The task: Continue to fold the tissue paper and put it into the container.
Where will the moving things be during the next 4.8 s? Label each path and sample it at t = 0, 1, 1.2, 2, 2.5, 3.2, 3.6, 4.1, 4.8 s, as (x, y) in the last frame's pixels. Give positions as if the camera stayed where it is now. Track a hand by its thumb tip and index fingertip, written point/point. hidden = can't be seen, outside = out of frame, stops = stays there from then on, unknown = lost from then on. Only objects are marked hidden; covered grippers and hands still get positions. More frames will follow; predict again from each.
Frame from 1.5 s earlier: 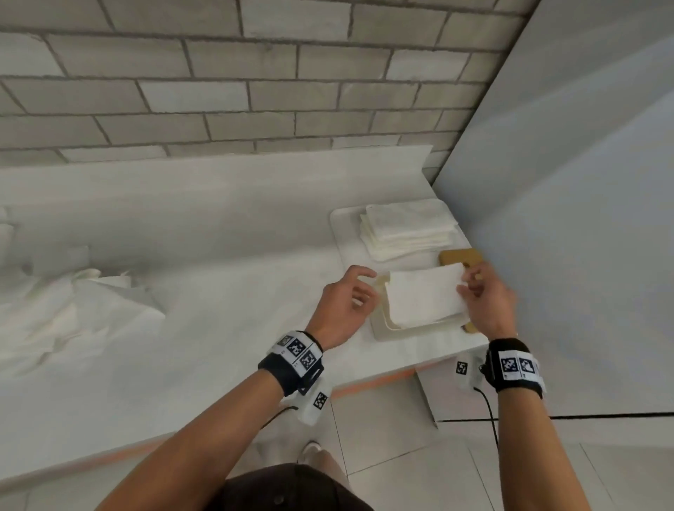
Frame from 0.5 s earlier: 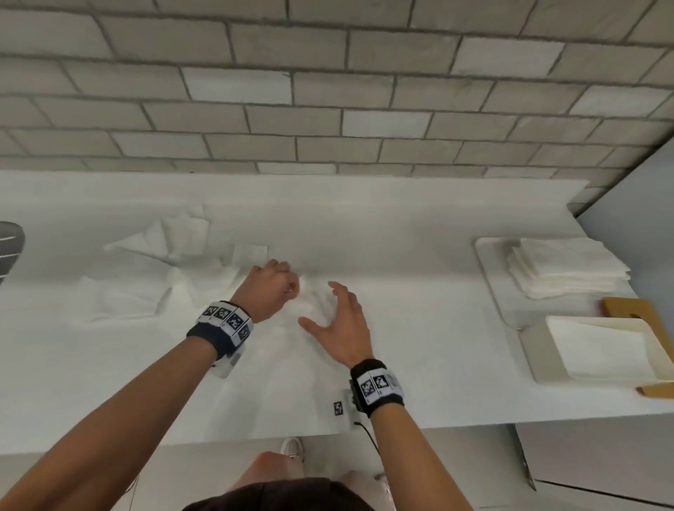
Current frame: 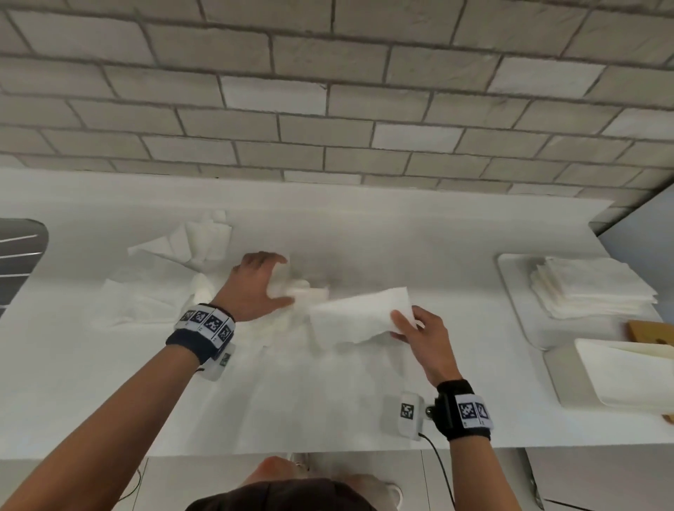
white tissue paper: (358, 317) (309, 296) (312, 276) (335, 315) (321, 320) (347, 315) (369, 309) (423, 391) (444, 415)
white tissue paper: hidden hidden hidden hidden (297, 267) (343, 279) (367, 299) (419, 389) (437, 411)
left hand: (289, 297)/(282, 267) (333, 249)/(337, 240) (308, 253)/(309, 221) (234, 300)/(238, 282) (291, 251)/(292, 249) (330, 274)/(338, 282) (375, 295)/(371, 271) (389, 369)/(382, 362) (409, 416)/(400, 393)
right hand: (395, 313)/(394, 313) (316, 278)/(320, 275) (330, 275)/(336, 275) (356, 295)/(364, 304) (337, 290)/(347, 273) (356, 295)/(359, 291) (372, 281)/(394, 260) (452, 397)/(462, 387) (466, 418)/(491, 391)

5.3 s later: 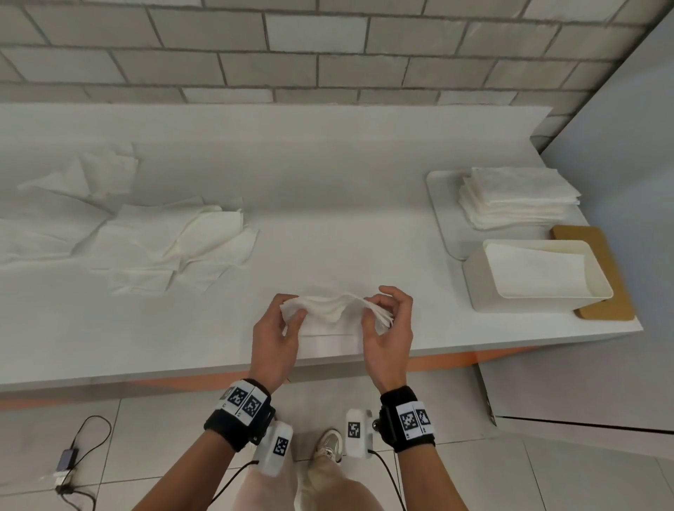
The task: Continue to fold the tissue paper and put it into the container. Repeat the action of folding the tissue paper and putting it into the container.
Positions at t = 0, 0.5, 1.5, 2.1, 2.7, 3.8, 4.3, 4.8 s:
white tissue paper: (335, 309) (338, 305) (403, 287) (556, 271) (646, 272) (646, 272) hidden hidden
white tissue paper: (335, 309) (336, 313) (345, 307) (410, 300) (400, 301) (492, 245) (524, 272) (521, 279)
left hand: (301, 312)/(302, 305) (298, 294)/(291, 303) (337, 324)/(333, 296) (393, 296)/(400, 294) (403, 275)/(407, 273) (521, 229)/(511, 228) (513, 267)/(518, 241) (515, 286)/(512, 272)
right hand: (369, 314)/(383, 292) (376, 296)/(382, 294) (439, 276)/(452, 281) (583, 280)/(571, 274) (419, 314)/(415, 291) (531, 267)/(549, 239) (582, 269)/(581, 257) (538, 285)/(546, 258)

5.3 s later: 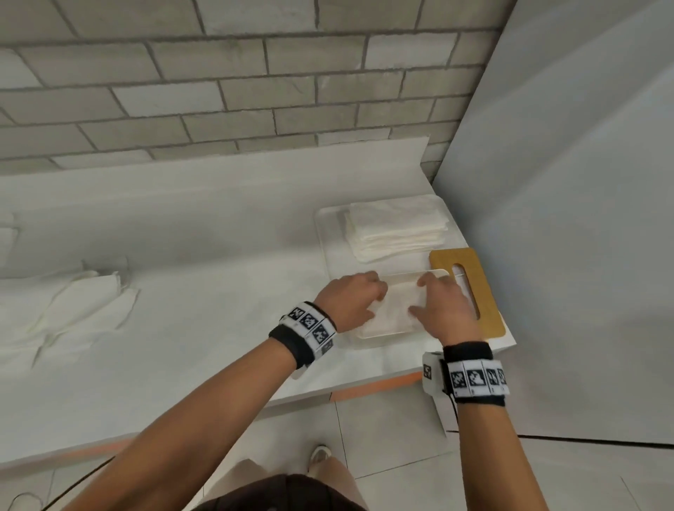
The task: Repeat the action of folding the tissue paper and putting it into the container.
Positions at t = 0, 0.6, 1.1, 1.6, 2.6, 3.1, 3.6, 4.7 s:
white tissue paper: (396, 307) (437, 302) stops
white tissue paper: hidden hidden (60, 305) (75, 303) (41, 288) (118, 273) (283, 268) (354, 305)
white tissue paper: hidden hidden outside outside (29, 267) (107, 272) (275, 273) (322, 314)
left hand: (367, 306)/(373, 297) (61, 304)/(45, 284) outside outside outside/(30, 277) (95, 258)/(105, 263) (266, 290)/(264, 288) (350, 310)/(334, 306)
right hand: (412, 310)/(421, 283) (159, 319)/(159, 318) (62, 309)/(74, 283) (78, 309)/(97, 296) (62, 278)/(73, 276) (130, 286)/(149, 292) (296, 250)/(308, 240) (374, 271)/(378, 242)

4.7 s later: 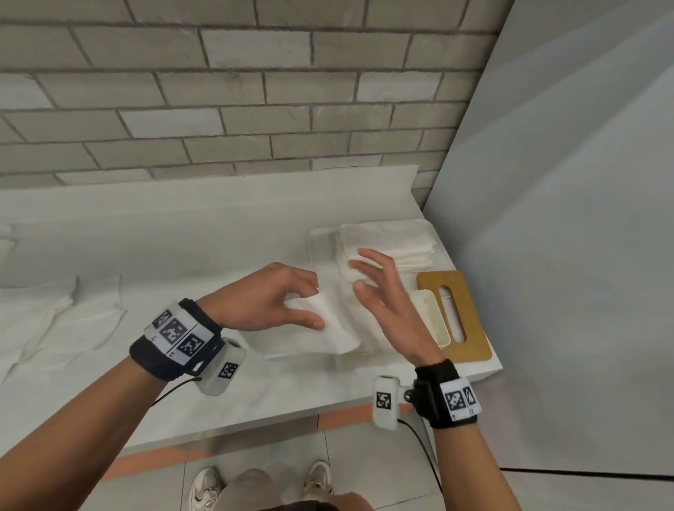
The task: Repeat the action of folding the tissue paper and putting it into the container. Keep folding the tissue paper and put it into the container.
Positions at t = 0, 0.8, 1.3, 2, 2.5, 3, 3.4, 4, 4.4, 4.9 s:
white tissue paper: (333, 319) (375, 324) (370, 337) hidden hidden hidden hidden hidden hidden hidden
white tissue paper: (300, 327) (289, 267) (367, 274) (384, 326) (385, 326) (416, 327) stops
white tissue paper: hidden hidden hidden hidden hidden hidden hidden (88, 322) (35, 268) (126, 273)
white tissue paper: hidden hidden hidden hidden hidden (59, 302) (67, 305) outside outside (53, 261)
left hand: (327, 323)/(313, 319) (309, 266)/(309, 265) (371, 257)/(378, 251) (366, 322)/(369, 314) (361, 321)/(363, 316) (149, 307)/(149, 302) (78, 316)/(77, 304) outside outside (110, 242)/(104, 269)
right hand: (353, 286)/(359, 258) (414, 312)/(415, 296) (368, 291)/(382, 258) (400, 315)/(410, 305) (375, 347)/(409, 302) (266, 326)/(263, 322) (111, 326)/(133, 320) (112, 306)/(120, 300) (40, 249)/(41, 243) (136, 236)/(152, 236)

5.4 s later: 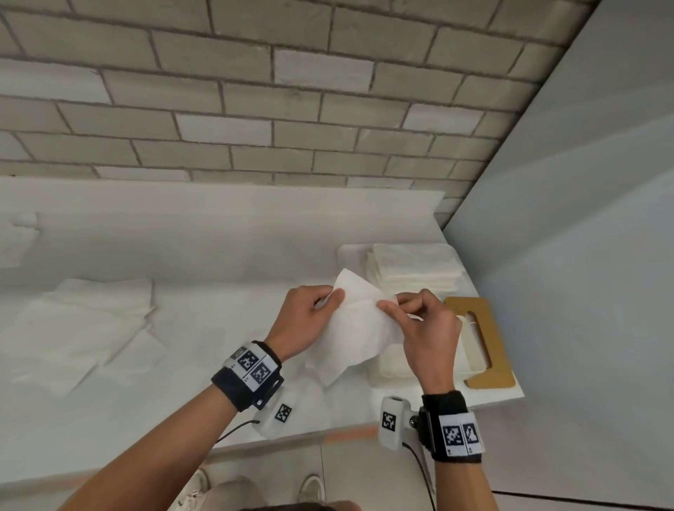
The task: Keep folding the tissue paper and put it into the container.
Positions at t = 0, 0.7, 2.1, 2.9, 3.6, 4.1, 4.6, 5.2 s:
white tissue paper: (356, 329) (416, 347) hidden hidden hidden hidden hidden hidden
white tissue paper: (348, 316) (379, 307) (444, 345) (420, 340) (374, 341) (374, 341) hidden hidden
white tissue paper: hidden hidden hidden hidden (122, 361) (178, 318) (389, 338) (429, 340)
white tissue paper: hidden hidden hidden (94, 291) (82, 297) (71, 299) (239, 316) (380, 334)
left hand: (342, 292)/(314, 310) (360, 296)/(342, 308) (407, 338)/(398, 333) (321, 314)/(318, 296) (71, 338)/(84, 314) (103, 310)/(90, 298) (271, 319)/(255, 303) (393, 343)/(376, 321)
right hand: (382, 304)/(401, 316) (460, 336)/(463, 326) (460, 340)/(474, 349) (379, 349)/(394, 334) (128, 363)/(154, 356) (212, 318)/(208, 298) (414, 344)/(418, 333) (445, 314)/(446, 310)

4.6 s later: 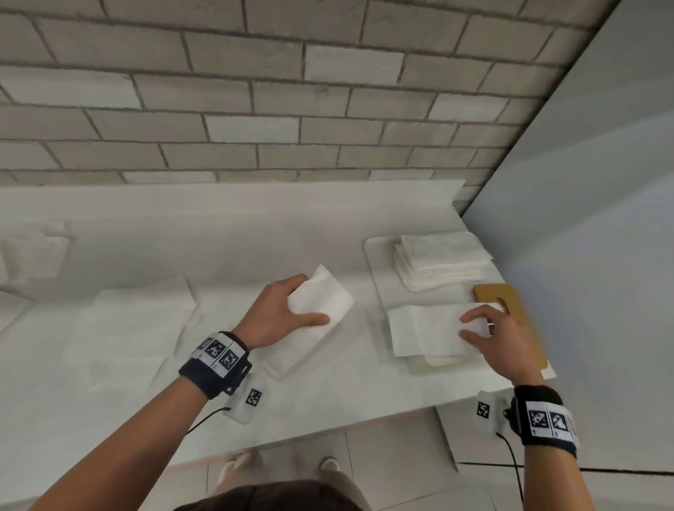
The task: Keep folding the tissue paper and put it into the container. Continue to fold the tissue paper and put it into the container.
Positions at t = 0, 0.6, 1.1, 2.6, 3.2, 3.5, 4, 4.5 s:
white tissue paper: (437, 330) (477, 330) hidden hidden hidden hidden hidden hidden
white tissue paper: (310, 318) (444, 329) (479, 323) (453, 333) stops
white tissue paper: (142, 311) (142, 311) (142, 311) (184, 327) (193, 332) (205, 333) (203, 310) (264, 288)
left hand: (330, 318)/(311, 303) (450, 335)/(429, 315) (441, 329)/(438, 301) (168, 356)/(169, 317) (181, 299)/(170, 288) (193, 308)/(185, 300) (194, 267)/(195, 260) (250, 235)/(264, 246)
right hand: (460, 334)/(464, 324) (493, 305)/(492, 301) (495, 321)/(511, 308) (189, 337)/(204, 324) (206, 334)/(211, 328) (198, 324)/(203, 323) (197, 278)/(203, 278) (275, 257)/(281, 259)

